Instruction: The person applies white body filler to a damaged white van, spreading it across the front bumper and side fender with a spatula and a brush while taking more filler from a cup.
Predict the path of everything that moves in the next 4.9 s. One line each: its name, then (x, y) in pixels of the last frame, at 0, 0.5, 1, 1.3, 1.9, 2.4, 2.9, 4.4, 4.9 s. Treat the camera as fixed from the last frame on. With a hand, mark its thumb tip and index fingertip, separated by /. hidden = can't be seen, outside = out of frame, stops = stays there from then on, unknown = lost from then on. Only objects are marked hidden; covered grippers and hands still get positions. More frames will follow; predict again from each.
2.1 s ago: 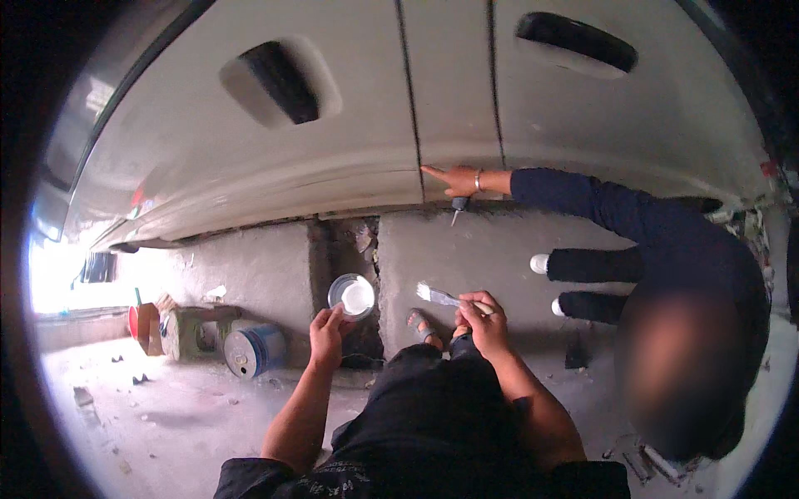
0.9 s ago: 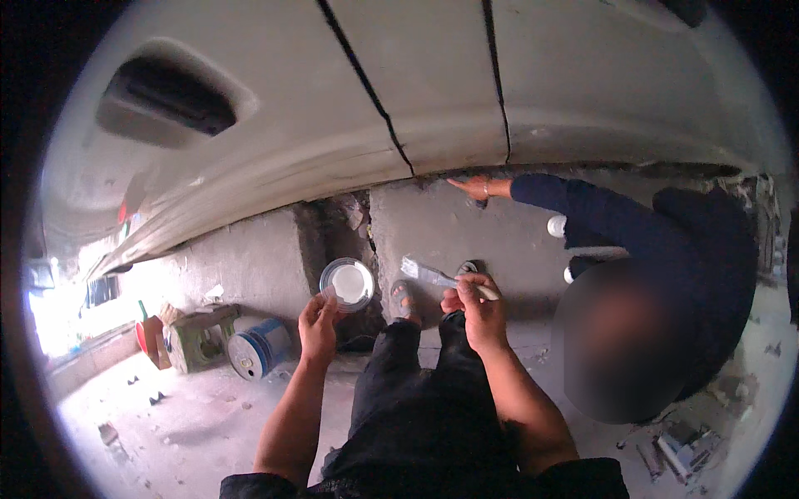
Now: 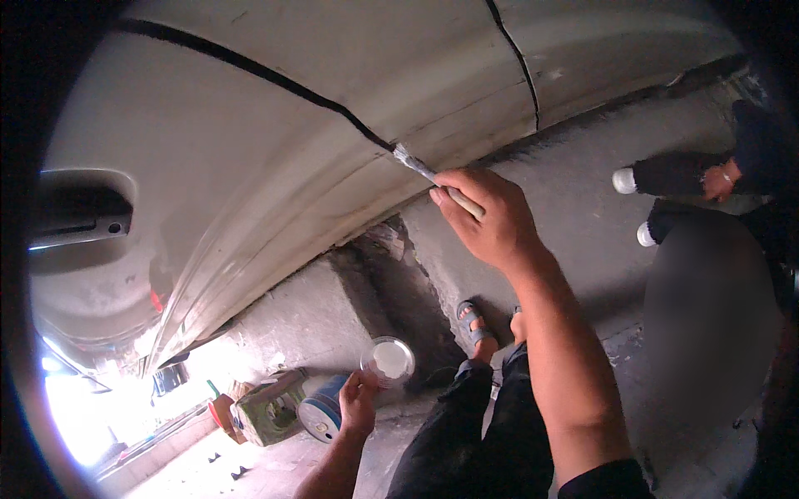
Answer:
small paintbrush with pale handle: (437, 181) (427, 182) (421, 181) (441, 168) (490, 142) (526, 127) (538, 137) (498, 155) (469, 164)
right hand: (440, 194)/(444, 181) (426, 197)/(431, 185) (420, 196)/(426, 187) (441, 180)/(446, 168) (494, 146)/(493, 145) (533, 129)/(531, 129) (545, 141)/(542, 141) (506, 154)/(504, 156) (484, 165)/(482, 165)

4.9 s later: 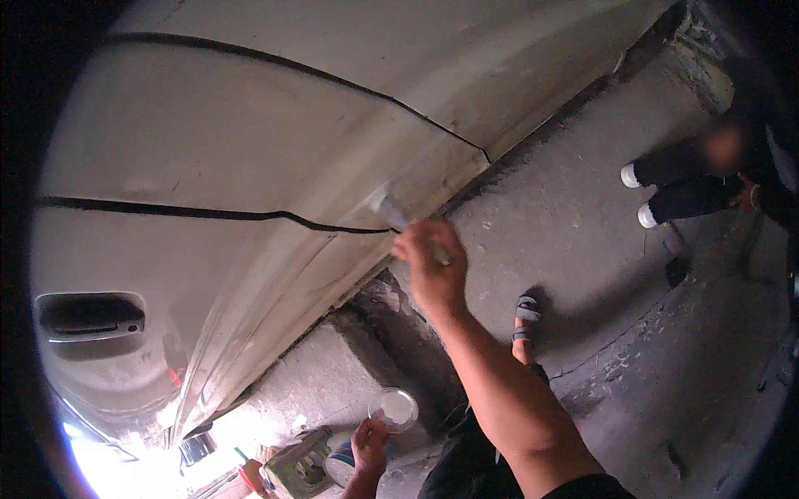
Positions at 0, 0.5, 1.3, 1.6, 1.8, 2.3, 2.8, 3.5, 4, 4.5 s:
small paintbrush with pale handle: (409, 230) (403, 234) (372, 259) (383, 259) (383, 259) (479, 178) (485, 166) (504, 159) (474, 177) (464, 190)
right hand: (422, 227)/(423, 227) (409, 239)/(412, 235) (378, 272)/(382, 262) (384, 276)/(388, 265) (392, 275)/(395, 265) (483, 181)/(482, 178) (490, 163)/(489, 164) (501, 158)/(499, 163) (481, 173)/(483, 173) (467, 193)/(475, 192)

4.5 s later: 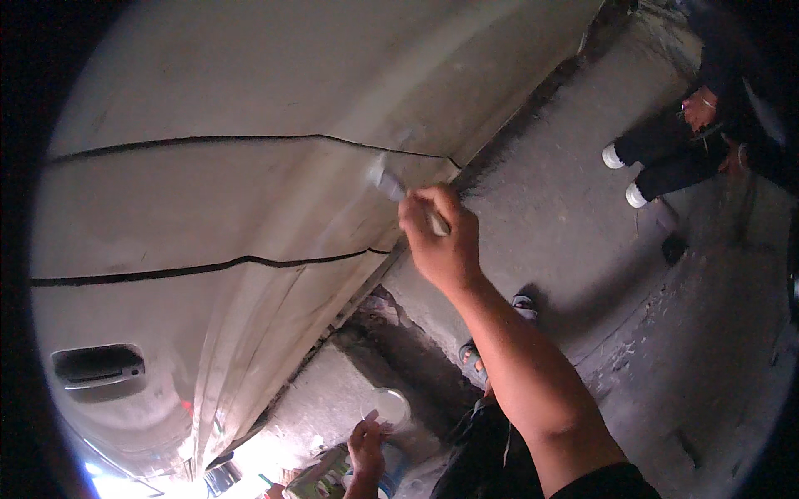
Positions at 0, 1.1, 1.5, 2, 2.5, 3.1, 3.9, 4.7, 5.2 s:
clear plastic cup of white filler: (386, 410) (422, 313) (443, 285) (448, 283) (447, 286) (435, 285) (403, 311) stops
small paintbrush with pale handle: (409, 201) (494, 255) (498, 256) (461, 293) (466, 281) (483, 268) (433, 240) (440, 243) (435, 235)
left hand: (374, 425)/(376, 418) (415, 323)/(417, 322) (435, 299)/(436, 298) (442, 298)/(441, 298) (438, 300)/(436, 297) (426, 297)/(430, 297) (399, 328)/(401, 329) stops
right hand: (412, 204)/(421, 201) (502, 256)/(500, 253) (505, 257)/(501, 253) (463, 302)/(460, 295) (469, 280)/(468, 279) (490, 261)/(489, 262) (439, 240)/(436, 239) (447, 236)/(444, 238) (447, 230)/(442, 232)

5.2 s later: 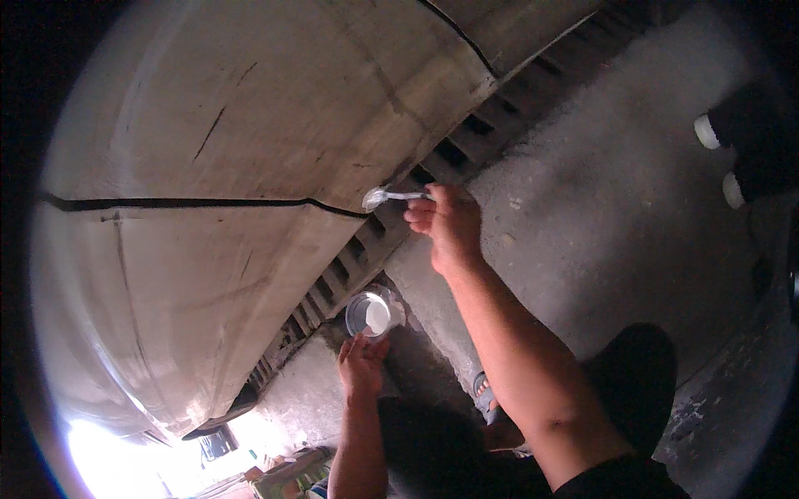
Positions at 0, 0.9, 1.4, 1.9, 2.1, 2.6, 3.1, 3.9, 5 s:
small paintbrush with pale handle: (412, 196) (414, 196) (446, 163) (440, 178) (450, 171) (410, 206) (424, 196) (374, 249) (406, 213)
right hand: (433, 187)/(428, 192) (418, 190)/(417, 189) (456, 152)/(450, 156) (441, 171)/(440, 172) (457, 166)/(455, 164) (406, 209)/(408, 201) (418, 204)/(420, 199) (369, 255)/(376, 246) (412, 205)/(411, 205)

